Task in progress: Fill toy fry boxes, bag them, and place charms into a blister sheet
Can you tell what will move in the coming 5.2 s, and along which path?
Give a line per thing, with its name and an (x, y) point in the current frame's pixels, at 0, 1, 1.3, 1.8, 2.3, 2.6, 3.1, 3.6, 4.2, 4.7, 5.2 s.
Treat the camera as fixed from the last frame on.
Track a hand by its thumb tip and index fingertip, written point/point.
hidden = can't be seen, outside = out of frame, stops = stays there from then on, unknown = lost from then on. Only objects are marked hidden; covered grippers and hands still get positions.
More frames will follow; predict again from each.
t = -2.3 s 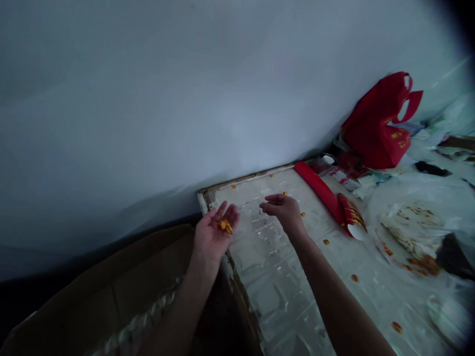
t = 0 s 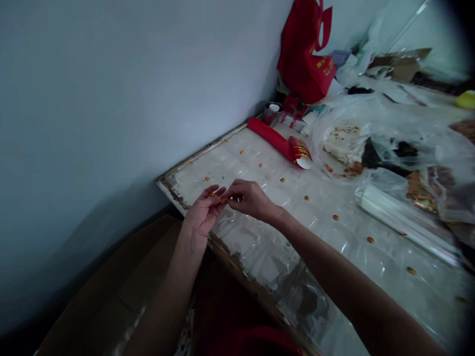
handful of mini burger charms: (217, 198) (237, 205) (254, 205) (266, 206) (275, 216) (276, 215) (282, 225) (311, 234) (302, 238) (322, 247) (357, 261)
mini burger charm: hidden hidden (265, 208) (278, 239) (277, 240) (279, 240) (278, 240) hidden hidden hidden (278, 238)
left hand: (222, 199)/(217, 186) (243, 201)/(234, 202) (270, 203)/(260, 200) (267, 194)/(268, 197) (275, 204)/(280, 205) (280, 205)/(281, 204) (287, 217)/(285, 214) (315, 229)/(324, 226) (307, 233)/(313, 226) (324, 241)/(331, 238) (364, 261)/(361, 262)
right hand: (229, 201)/(220, 200) (252, 208)/(255, 210) (268, 213)/(263, 211) (283, 247)/(278, 240) (280, 239)/(288, 239) (290, 240)/(283, 239) (288, 246)/(279, 241) (322, 250)/(308, 245) (316, 273)/(310, 278) (334, 261)/(330, 255) (387, 306)/(379, 299)

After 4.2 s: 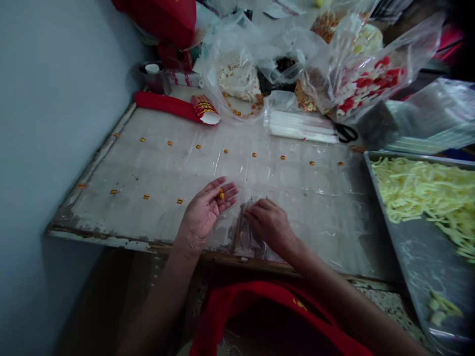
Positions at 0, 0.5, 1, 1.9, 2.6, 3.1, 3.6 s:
handful of mini burger charms: (221, 195) (237, 192) (261, 187) hidden hidden hidden hidden
mini burger charm: hidden hidden (292, 206) hidden (282, 214) stops
mini burger charm: hidden hidden hidden (320, 206) (321, 222) stops
left hand: (222, 188)/(226, 179) (237, 186)/(241, 181) (265, 184)/(264, 186) (327, 206)/(315, 202) (310, 174)/(297, 171) (260, 97)/(259, 97) unknown
right hand: (247, 214)/(248, 219) (250, 197)/(248, 194) (293, 204)/(290, 202) (321, 206)/(315, 201) (325, 219)/(320, 221) (353, 220)/(345, 222) (450, 199)/(440, 199)

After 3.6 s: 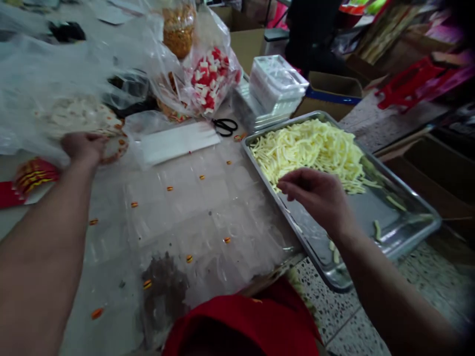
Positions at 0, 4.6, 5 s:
handful of fried egg charms: hidden (37, 118) (0, 131)

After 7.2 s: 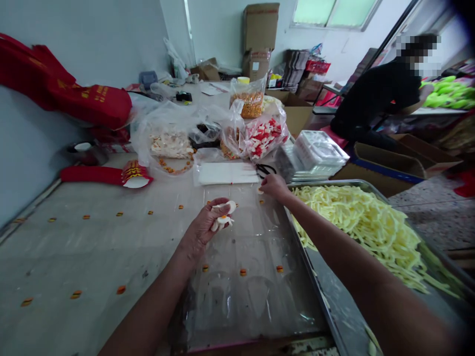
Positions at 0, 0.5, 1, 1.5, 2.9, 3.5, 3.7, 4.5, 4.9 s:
handful of fried egg charms: (223, 218) (225, 220) (215, 220) (198, 211) (195, 223) (184, 216) (176, 217) (141, 221) (140, 231)
fried egg charm: (260, 198) (266, 191) stops
fried egg charm: hidden (233, 204) (238, 191) (235, 193) hidden hidden hidden (235, 195) (235, 195)
fried egg charm: hidden hidden hidden hidden (218, 196) (211, 193) (211, 191) (208, 194) (207, 195)
left hand: (232, 207)/(227, 201) (235, 208)/(228, 201) (220, 203)/(216, 204) (196, 192)/(198, 197) (202, 208)/(199, 211) (189, 205)/(187, 204) unknown
right hand: (261, 189)/(261, 187) (235, 208)/(233, 208) (242, 197)/(239, 199) (238, 192)/(236, 193) (219, 197)/(220, 197) (216, 193)/(211, 193) (209, 193)/(211, 190) (183, 200)/(180, 201) (144, 221)/(146, 220)

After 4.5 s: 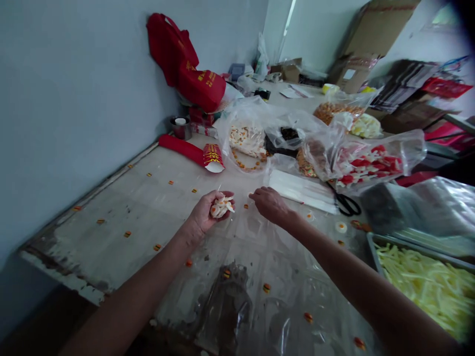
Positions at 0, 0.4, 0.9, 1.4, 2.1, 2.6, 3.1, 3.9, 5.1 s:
handful of fried egg charms: (222, 207) (218, 216) (184, 208) (190, 209) (170, 206) (167, 209) (143, 198) (124, 197) (101, 201)
fried egg charm: hidden (232, 209) hidden hidden hidden (228, 192) stops
left hand: (225, 198)/(232, 194) (227, 204)/(227, 199) (196, 198)/(189, 195) (203, 202)/(196, 197) (179, 197)/(176, 190) (181, 195)/(179, 196) (151, 185)/(150, 185) (128, 188)/(129, 184) (99, 186)/(106, 187)
right hand: (255, 200)/(251, 200) (231, 211)/(230, 210) (231, 192)/(225, 195) (198, 197)/(200, 198) (187, 184)/(191, 185) (174, 187)/(180, 188) (180, 170)/(183, 169) (162, 169)/(159, 171) (141, 160)/(142, 157)

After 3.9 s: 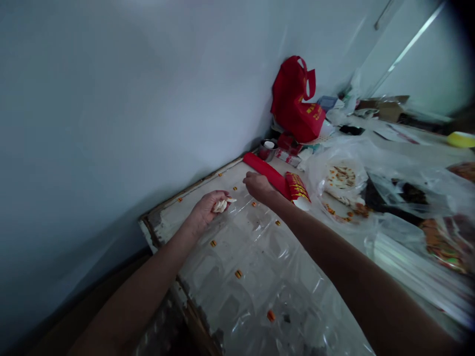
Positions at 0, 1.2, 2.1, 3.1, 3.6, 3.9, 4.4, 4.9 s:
handful of fried egg charms: (221, 205) (204, 202) (172, 232) (197, 263) (173, 253) (188, 254) (186, 237) (164, 261)
fried egg charm: hidden hidden hidden hidden hidden (205, 232) (228, 233) (227, 231)
left hand: (227, 198)/(227, 194) (208, 188)/(209, 190) (173, 221)/(174, 214) (207, 242)/(208, 242) (183, 235)/(183, 230) (205, 233)/(201, 229) (189, 216)/(190, 219) (175, 236)/(175, 236)
right hand: (248, 185)/(243, 186) (229, 170)/(231, 167) (191, 192)/(191, 192) (219, 211)/(221, 212) (205, 218)/(203, 216) (201, 231)/(205, 231) (226, 232)/(232, 234) (194, 292)/(197, 288)

